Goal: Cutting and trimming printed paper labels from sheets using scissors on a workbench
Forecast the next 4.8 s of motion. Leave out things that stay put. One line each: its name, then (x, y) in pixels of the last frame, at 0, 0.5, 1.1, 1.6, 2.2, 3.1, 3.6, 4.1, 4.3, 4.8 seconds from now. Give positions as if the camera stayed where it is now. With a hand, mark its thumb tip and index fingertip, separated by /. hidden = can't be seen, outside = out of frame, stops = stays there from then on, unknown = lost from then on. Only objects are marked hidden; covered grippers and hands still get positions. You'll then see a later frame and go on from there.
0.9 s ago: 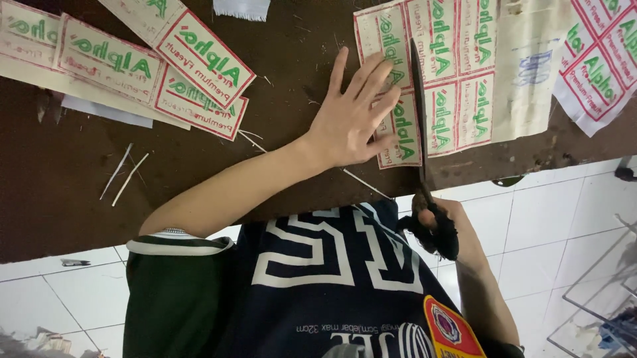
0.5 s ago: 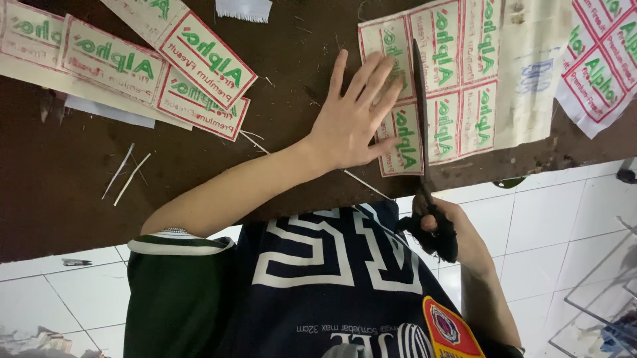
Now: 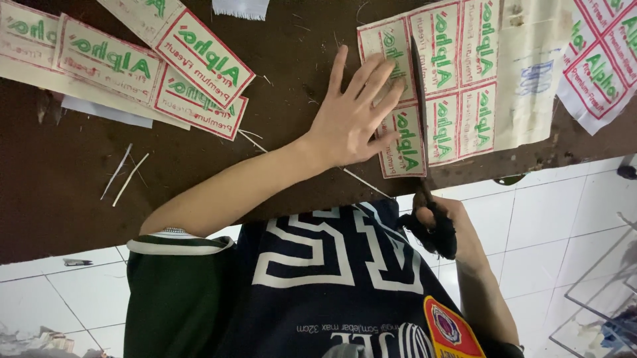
large black scissors: (424, 167) (426, 169) (429, 171) (428, 171) (427, 171) (423, 164) (421, 155) (421, 153) (419, 152) (416, 149)
cream sheet of Alpha labels: (488, 80) (488, 89) (489, 92) (491, 95) (491, 95) (488, 89) (488, 90) (490, 87) (491, 85) (501, 73)
two-label Alpha strip: (392, 99) (394, 117) (394, 122) (395, 126) (394, 126) (394, 126) (392, 133) (393, 130) (390, 128) (386, 130)
left hand: (404, 132)/(399, 85) (405, 148)/(402, 84) (403, 149)/(407, 90) (403, 152)/(408, 99) (404, 152)/(410, 97) (388, 88)/(382, 55) (389, 99)/(382, 64) (387, 93)/(376, 62) (376, 75)/(373, 67) (368, 62)/(366, 67)
right hand: (420, 217)/(419, 228) (432, 223)/(419, 223) (438, 225)/(414, 222) (435, 223)/(416, 222) (426, 219)/(423, 227) (430, 215)/(416, 217) (430, 203)/(409, 207) (421, 195)/(400, 197) (438, 197)/(408, 207) (431, 193)/(408, 204)

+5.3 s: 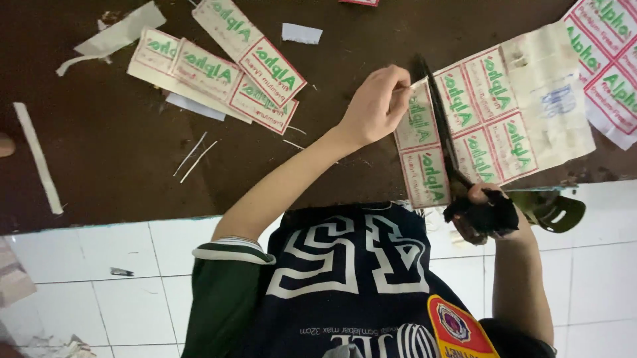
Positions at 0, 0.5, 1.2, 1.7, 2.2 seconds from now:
large black scissors: (450, 164) (455, 146) (481, 151) (501, 200) (546, 229)
cream sheet of Alpha labels: (512, 106) (512, 106) (512, 106) (512, 106) outside
two-label Alpha strip: (420, 145) (411, 129) (300, 50) stops
left hand: (410, 91)/(404, 93) (395, 89)/(398, 75) (385, 156)/(371, 134) (467, 208)/(473, 184) (500, 179)/(529, 149)
right hand: (475, 196)/(471, 206) (477, 174)/(468, 195) (505, 193)/(494, 195) (458, 239)/(459, 242) (501, 277)/(495, 257)

